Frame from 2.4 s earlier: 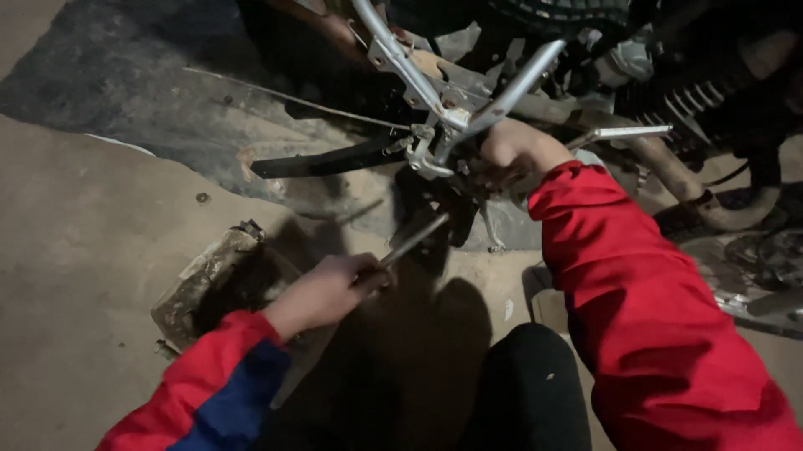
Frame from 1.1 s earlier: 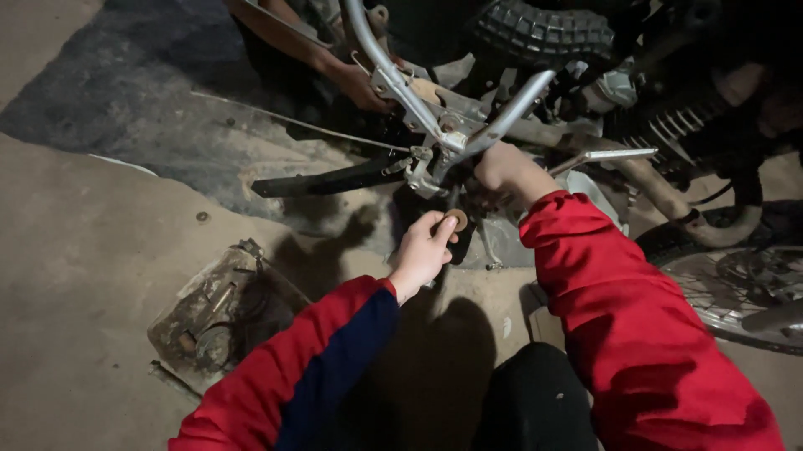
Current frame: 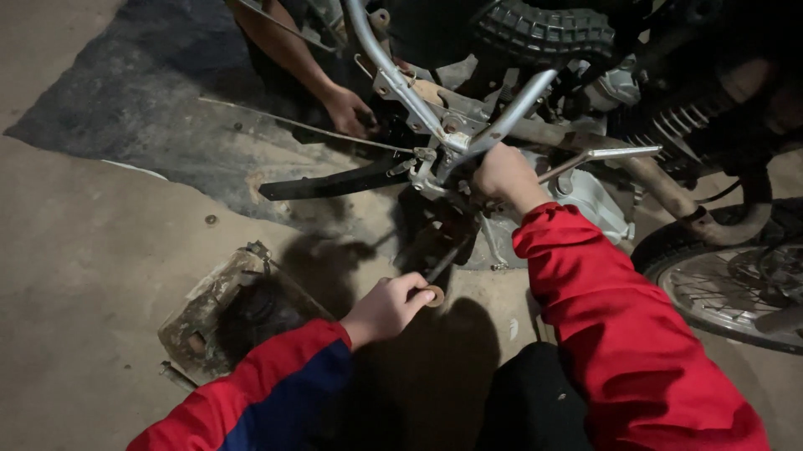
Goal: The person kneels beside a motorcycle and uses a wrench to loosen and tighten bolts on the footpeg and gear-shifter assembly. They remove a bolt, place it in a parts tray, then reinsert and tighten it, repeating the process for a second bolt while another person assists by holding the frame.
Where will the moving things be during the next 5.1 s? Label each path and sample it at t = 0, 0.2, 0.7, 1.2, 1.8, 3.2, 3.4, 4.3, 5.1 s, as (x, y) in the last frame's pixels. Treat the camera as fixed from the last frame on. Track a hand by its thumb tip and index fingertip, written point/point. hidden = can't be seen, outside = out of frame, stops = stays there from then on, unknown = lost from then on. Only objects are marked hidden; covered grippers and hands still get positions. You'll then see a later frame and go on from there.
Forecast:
long steel bolt: (444, 263) (444, 263) (438, 257) (436, 254) (425, 255) (394, 268) (392, 292) (437, 305) (447, 301)
rusty flat washer: (433, 297) (432, 298) (431, 289) (429, 286) (419, 288) (370, 287) (367, 244) (420, 215) hidden
left hand: (430, 294)/(426, 292) (429, 294)/(425, 292) (427, 287)/(423, 286) (424, 283)/(420, 282) (414, 286)/(411, 285) (372, 295)/(372, 285) (363, 248)/(361, 245) (421, 219)/(424, 212) (503, 180)/(514, 176)
right hand: (480, 174)/(485, 159) (482, 174)/(486, 162) (482, 171)/(482, 157) (481, 175)/(485, 165) (487, 186)/(492, 159) (387, 292)/(378, 298) (393, 326)/(395, 331) (437, 306)/(422, 307) (449, 295)/(434, 296)

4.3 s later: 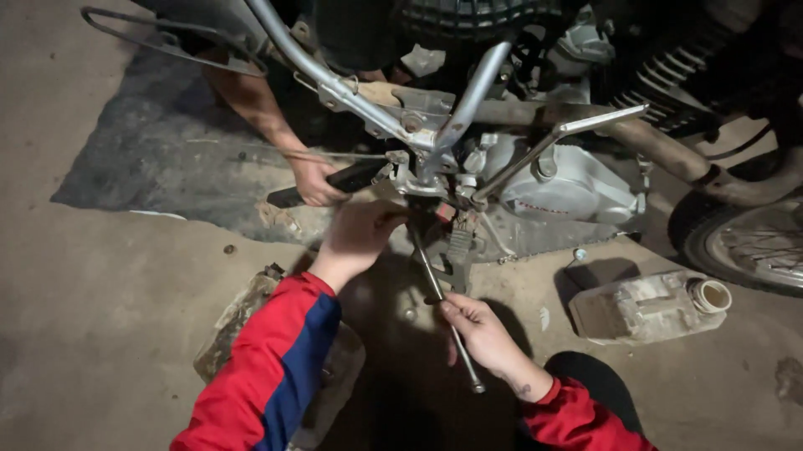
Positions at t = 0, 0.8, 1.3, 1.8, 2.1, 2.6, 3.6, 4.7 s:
long steel bolt: (444, 304) (456, 298) (435, 283) (439, 284) (440, 278) (444, 274) (442, 273) (437, 268)
left hand: (404, 220)/(408, 212) (472, 164)/(483, 157) (471, 159)/(467, 161) (466, 159)/(460, 162) (467, 162)/(461, 166) (471, 157)/(464, 163) (459, 157)/(452, 162) (463, 155)/(456, 158)
right hand: (443, 306)/(430, 308) (456, 292)/(442, 294) (435, 284)/(424, 282) (447, 255)/(432, 265) (447, 252)/(435, 267) (450, 249)/(439, 260) (449, 243)/(438, 253) (444, 240)/(435, 252)

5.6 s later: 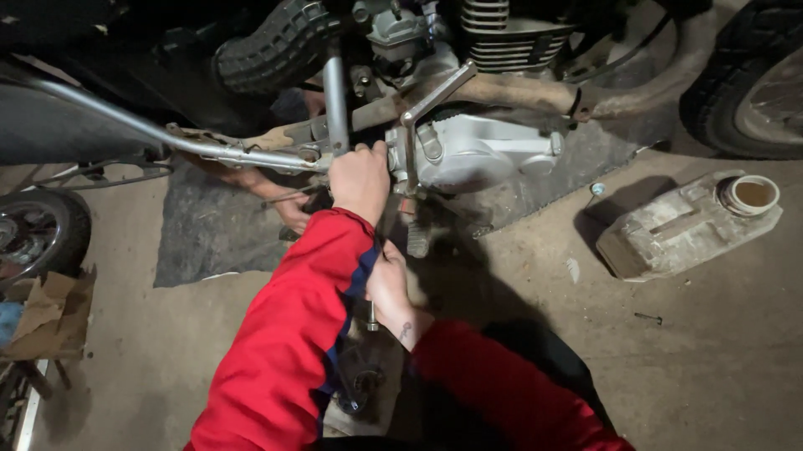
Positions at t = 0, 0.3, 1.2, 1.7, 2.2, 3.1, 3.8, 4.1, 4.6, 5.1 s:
long steel bolt: (375, 276) (379, 269) (387, 291) (385, 267) (386, 267) (386, 252) (382, 249) (379, 247) stops
left hand: (372, 159)/(373, 157) (374, 159)/(374, 158) (378, 161)/(378, 160) (373, 170)/(371, 164) (397, 309)/(394, 293) (390, 294)/(401, 298) (383, 297)/(394, 295) (384, 298)/(396, 302) (368, 287)/(382, 286) (380, 292)/(389, 292)
right hand: (376, 242)/(364, 246) (382, 237)/(372, 242) (383, 238)/(368, 238) (382, 230)/(376, 247) (383, 232)/(381, 248) (374, 206)/(384, 187) (372, 201)/(388, 172) (369, 195)/(380, 175) stops

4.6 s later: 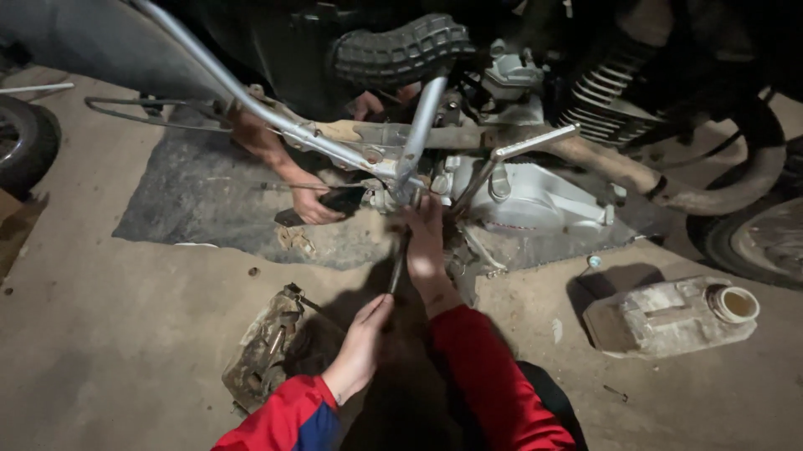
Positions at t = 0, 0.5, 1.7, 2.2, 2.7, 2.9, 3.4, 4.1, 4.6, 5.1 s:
long steel bolt: (400, 257) (405, 256) (406, 255) (418, 262) (419, 248) (421, 246) (431, 233) (420, 260) (417, 247) (419, 245)
left hand: (388, 296)/(401, 299) (398, 303)/(403, 306) (400, 302)/(404, 305) (410, 291)/(406, 292) (419, 297)/(415, 288) (419, 298)/(408, 295) (403, 245)/(400, 247) (413, 249)/(415, 250) (404, 300)/(411, 291) (419, 277)/(405, 290)
right hand: (410, 209)/(422, 189) (407, 212)/(420, 190) (409, 214)/(426, 187) (439, 218)/(439, 200) (429, 208)/(447, 182) (423, 210)/(443, 182) (423, 204)/(453, 177) (421, 215)/(446, 186) (412, 221)/(435, 189) (415, 223)/(433, 195)

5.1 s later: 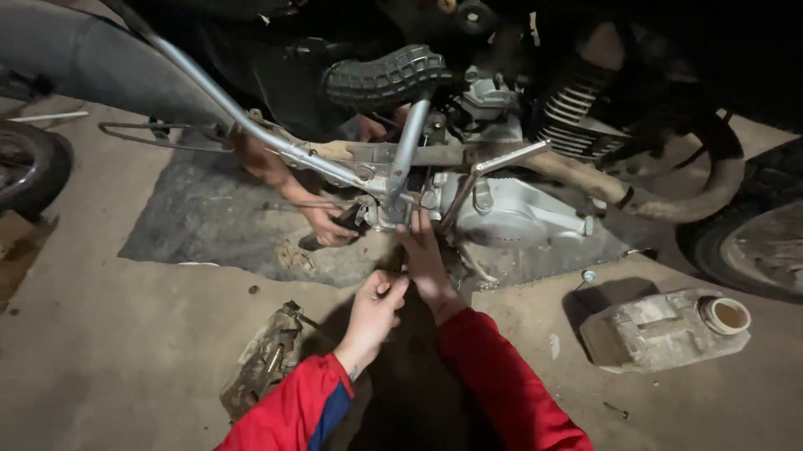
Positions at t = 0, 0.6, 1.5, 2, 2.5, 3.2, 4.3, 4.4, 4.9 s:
long steel bolt: (406, 251) (408, 256) (398, 282) (442, 382) (432, 380) (402, 337) (394, 309) (396, 308) (399, 305)
rusty flat washer: (386, 287) (388, 297) (350, 329) hidden hidden (366, 260) hidden hidden hidden
left hand: (405, 279)/(392, 292) (407, 291)/(399, 302) (354, 333)/(343, 332) (375, 280)/(370, 276) (383, 280)/(382, 280) (359, 265)/(364, 258) (431, 190)/(430, 189) (431, 191)/(428, 191) (423, 196)/(419, 198)
right hand: (402, 230)/(420, 204) (403, 227)/(426, 205) (395, 278)/(383, 278) (444, 408)/(441, 397) (436, 407)/(435, 392) (396, 367)/(394, 355) (396, 279)/(386, 281) (396, 279)/(384, 276) (401, 271)/(388, 267)

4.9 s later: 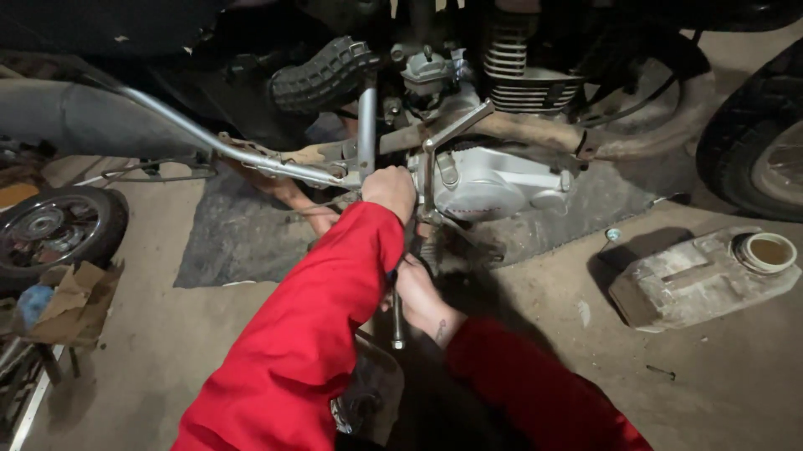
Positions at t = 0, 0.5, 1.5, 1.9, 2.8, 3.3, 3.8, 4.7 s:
long steel bolt: (398, 291) hidden hidden (402, 334) hidden hidden (402, 323) (391, 263)
left hand: (402, 182)/(400, 184) (403, 181)/(401, 185) (407, 193)/(406, 191) (414, 192)/(413, 190) (411, 191)/(408, 187) (409, 185)/(407, 181) (404, 181)/(399, 172) (380, 310)/(365, 298)
right hand: (393, 257)/(380, 256) (381, 258)/(378, 245) (390, 259)/(388, 246) (404, 259)/(377, 252) (418, 263)/(393, 256) (420, 249)/(403, 244) (404, 240)/(395, 235) (394, 243)/(389, 247)

